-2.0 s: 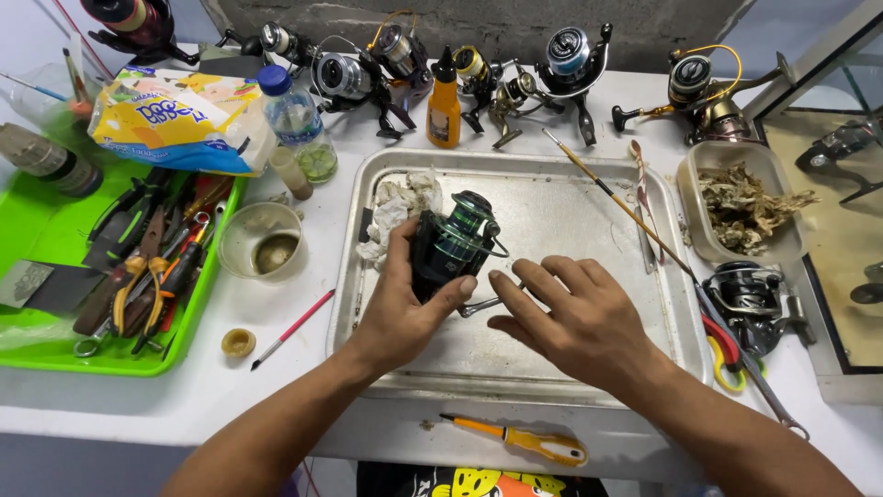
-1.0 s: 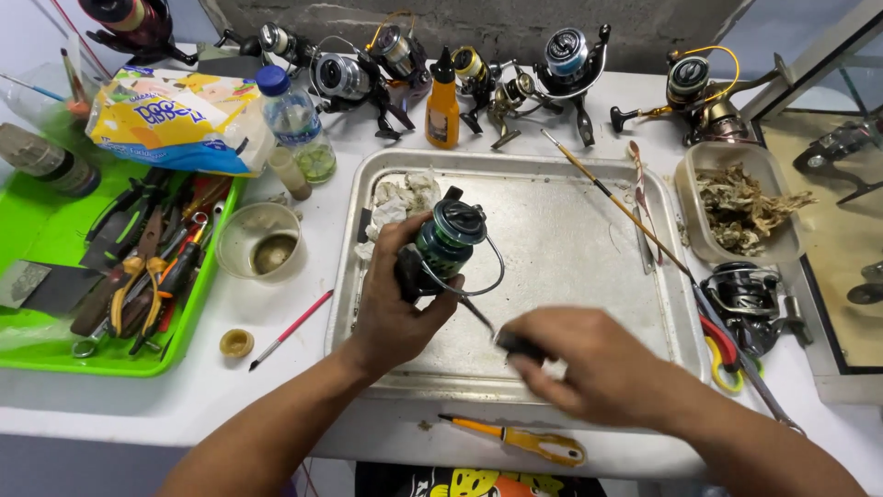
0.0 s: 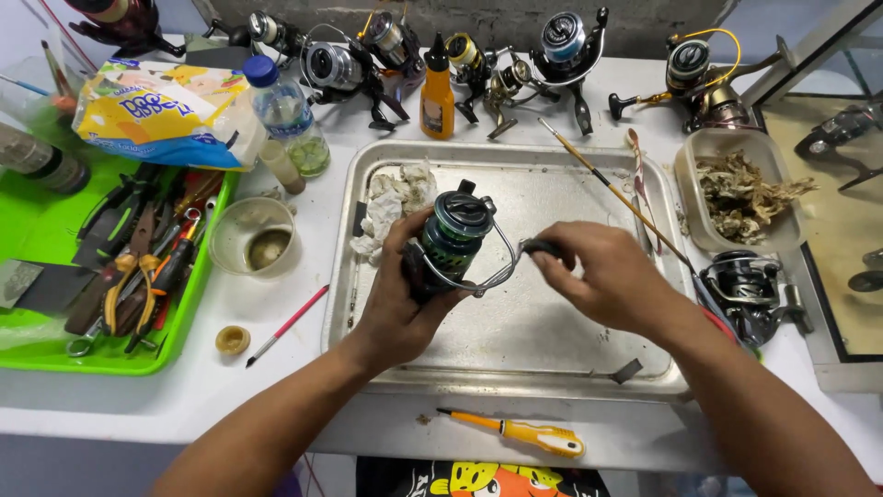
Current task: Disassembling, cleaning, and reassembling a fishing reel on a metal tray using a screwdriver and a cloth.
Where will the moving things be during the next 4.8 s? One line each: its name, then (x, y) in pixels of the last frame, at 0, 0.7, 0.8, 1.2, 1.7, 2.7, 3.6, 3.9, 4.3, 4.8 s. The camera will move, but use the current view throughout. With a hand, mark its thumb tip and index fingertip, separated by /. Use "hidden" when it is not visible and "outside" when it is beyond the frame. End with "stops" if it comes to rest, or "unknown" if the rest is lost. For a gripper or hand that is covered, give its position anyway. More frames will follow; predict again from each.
black and green spinning reel: (450, 246) (441, 240) (445, 244) (435, 239) (428, 232) (454, 248) (428, 253) stops
reel crank handle with black knob: (531, 247) (494, 327) (494, 359) (495, 355) (511, 345) (532, 286) (504, 311) (492, 288) (488, 281) (495, 287)
left hand: (466, 287)/(425, 208) (465, 280)/(428, 201) (468, 283)/(431, 204) (466, 284)/(430, 204) (447, 267)/(421, 193) (442, 282)/(455, 224) (499, 333)/(509, 322) (487, 315)/(491, 314) (477, 307)/(472, 303) (481, 305)/(478, 297)
right hand: (536, 270)/(534, 269) (505, 339)/(509, 335) (506, 368)/(506, 364) (503, 358)/(526, 361) (518, 347)/(541, 364) (538, 293)/(542, 308) (495, 337)/(528, 316) (545, 297)/(543, 232) (565, 287)/(532, 239) (550, 297)/(527, 236)

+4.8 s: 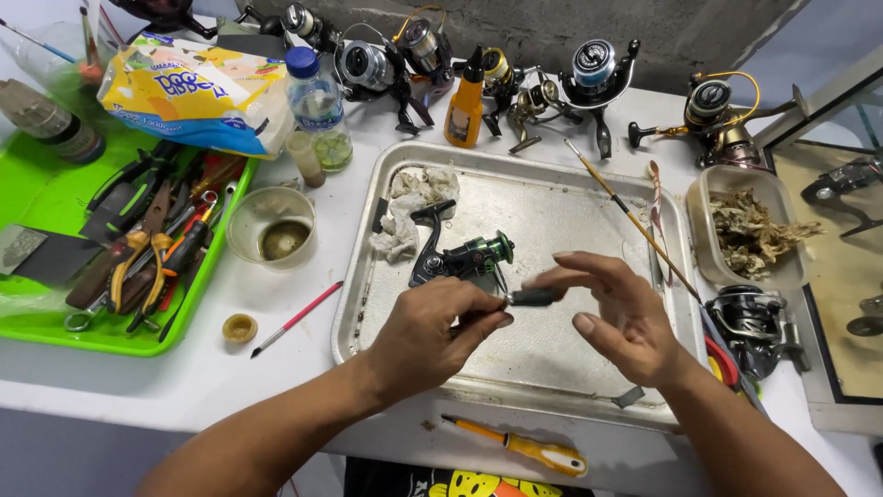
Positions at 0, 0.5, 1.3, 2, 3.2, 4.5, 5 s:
reel crank handle with black knob: (521, 297) (526, 304) (533, 328) (454, 263) (449, 270) (161, 202) (479, 288)
yellow screwdriver: (531, 447) (531, 447) (531, 447) (531, 447) (626, 291) (656, 275) (656, 275)
black and orange bit screwdriver: (185, 250) (185, 250) (185, 250) (185, 250) (185, 250) (187, 250) (528, 331)
left hand: (506, 314)/(504, 306) (511, 317)/(517, 306) (522, 347)/(535, 346) (464, 255)/(474, 280) (485, 278)/(469, 293) (199, 223)/(185, 204) (528, 317)/(540, 296)
right hand: (576, 312)/(558, 250) (529, 317)/(527, 294) (523, 338)/(525, 305) (557, 284)/(553, 275) (614, 306)/(627, 311) (594, 270)/(610, 262) (553, 292)/(540, 274)

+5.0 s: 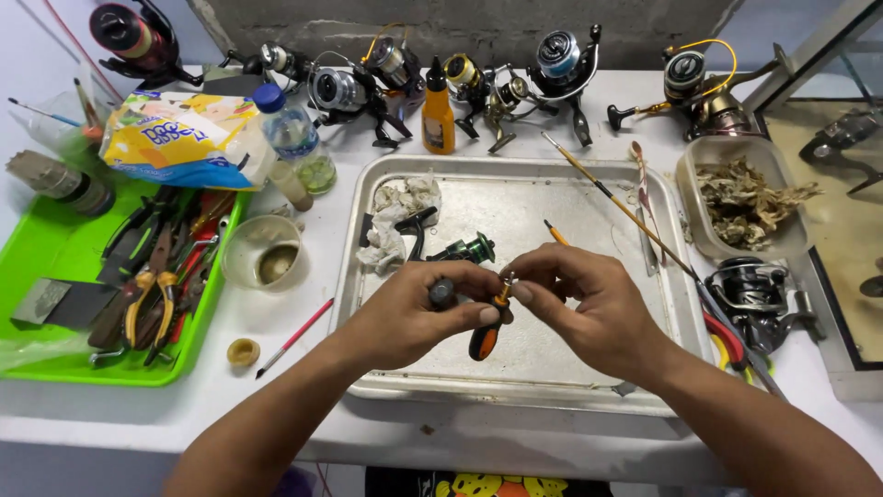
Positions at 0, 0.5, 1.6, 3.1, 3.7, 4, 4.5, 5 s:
reel crank handle with black knob: (441, 293) (404, 273) (258, 212) (438, 307) (440, 310) (438, 302) (436, 284) (449, 290)
black and orange bit screwdriver: (488, 329) (436, 299) (299, 209) (469, 292) (474, 297) (474, 289) (500, 271) (524, 298)
small silver screwdriver bit: (510, 277) hidden (545, 312) stops
small silver screwdriver bit: hidden hidden hidden (516, 269) (504, 285) (500, 274) (487, 224) (468, 290)
left hand: (491, 315)/(502, 293) (455, 284)/(463, 263) (290, 178)/(287, 157) (484, 300)/(493, 280) (489, 305)/(497, 290) (488, 302)/(494, 278) (460, 282)/(457, 242) (474, 300)/(478, 283)
right hand: (512, 288)/(500, 271) (551, 288)/(561, 286) (392, 309)/(376, 304) (528, 260)/(519, 260) (509, 275)/(501, 276) (503, 281)/(498, 271) (502, 297)/(488, 268) (523, 302)/(489, 277)

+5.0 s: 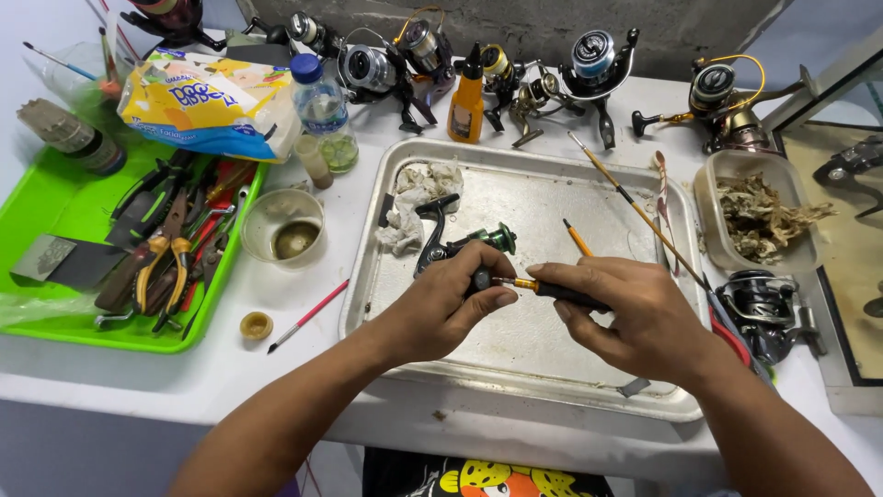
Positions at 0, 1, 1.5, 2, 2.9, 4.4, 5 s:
reel crank handle with black knob: (481, 279) (490, 298) (478, 287) (483, 287) (489, 301) (491, 300) hidden
black and orange bit screwdriver: (563, 293) (530, 309) (540, 311) (540, 312) (561, 324) (558, 329) (548, 344)
small silver screwdriver bit: (504, 280) (500, 298) (487, 290) (503, 299) (500, 307) hidden hidden
left hand: (508, 290)/(510, 274) (509, 304)/(506, 284) (499, 289)/(496, 273) (491, 305)/(506, 247) (497, 319)/(514, 260) (487, 323)/(521, 289) (495, 334)/(523, 292)
right hand: (559, 296)/(527, 269) (546, 323)/(526, 299) (527, 314)/(507, 284) (549, 327)/(512, 293) (558, 326)/(512, 308) (542, 335)/(497, 310) (542, 366)/(508, 327)

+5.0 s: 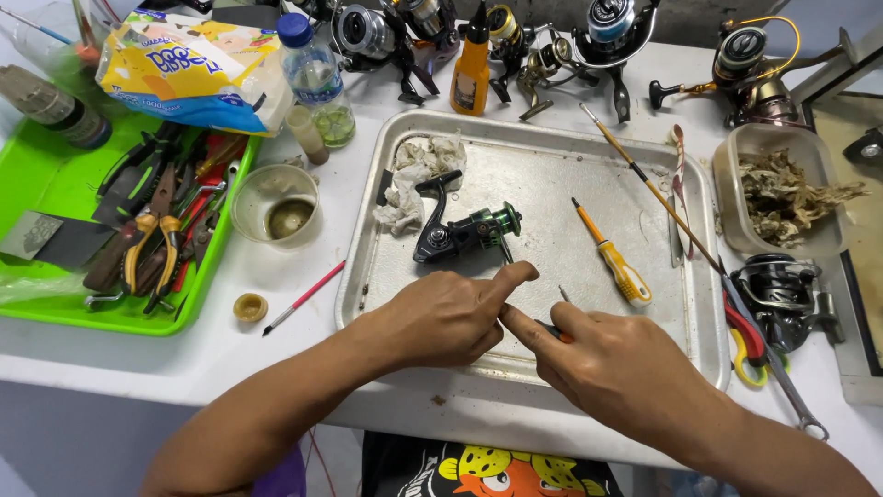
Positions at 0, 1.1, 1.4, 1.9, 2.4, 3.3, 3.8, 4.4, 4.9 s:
black and orange bit screwdriver: (552, 331) (541, 327) (544, 328) (548, 328) (527, 329) (519, 321) (514, 315) (514, 311) (522, 320)
small silver screwdriver bit: hidden hidden hidden hidden (504, 316) (497, 306) (495, 300) (493, 293) (500, 308)
left hand: (497, 319)/(527, 277) (484, 314)/(522, 307) (482, 312)/(518, 281) (493, 318)/(518, 278) (494, 323)/(517, 277) (488, 310)/(504, 290) (488, 304)/(514, 301) (488, 301)/(529, 281) (495, 314)/(516, 289)
right hand: (545, 354)/(510, 313) (524, 327)/(494, 299) (537, 332)/(501, 294) (547, 340)/(506, 303) (539, 350)/(522, 324) (520, 339)/(506, 300) (515, 334)/(504, 296) (519, 327)/(508, 289) (535, 331)/(514, 302)

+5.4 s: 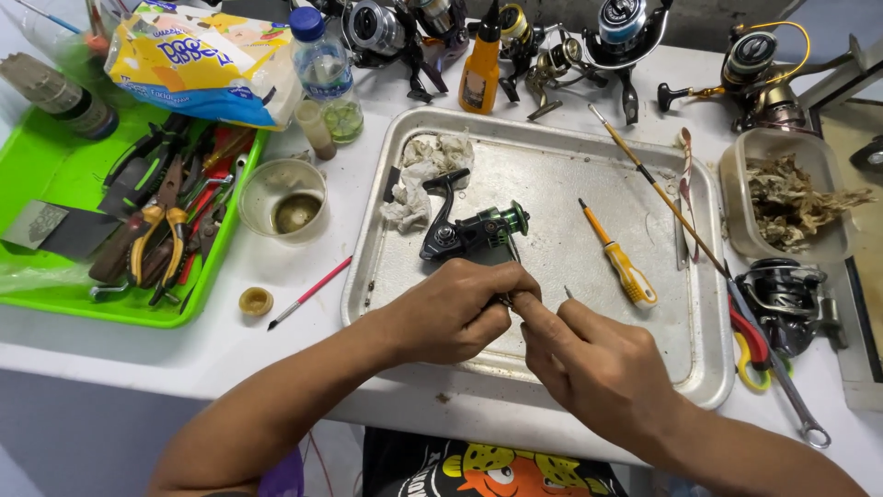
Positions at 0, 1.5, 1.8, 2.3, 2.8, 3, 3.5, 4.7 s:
reel crank handle with black knob: (499, 298) (516, 296) (517, 300) (513, 303) (517, 331) (517, 335) (509, 288) (521, 292)
black and orange bit screwdriver: (527, 318) (575, 311) (561, 320) (544, 340) (548, 358) (557, 354) (584, 286) (594, 322)
small silver screwdriver bit: hidden (536, 290) (514, 310) (506, 337) (512, 375) (518, 375) (539, 269) (539, 303)
left hand: (497, 309)/(531, 300) (532, 320)/(545, 251) (518, 317)/(546, 230) (507, 323)/(551, 229) (530, 356)/(569, 265) (521, 357)/(573, 274) (528, 310)/(546, 236) (536, 312)/(541, 297)
right hand: (538, 326)/(515, 297) (534, 315)/(542, 290) (532, 319)/(530, 298) (532, 339)/(525, 309) (530, 352)/(527, 333) (537, 349)/(531, 339) (559, 293)/(550, 269) (556, 321)/(554, 314)

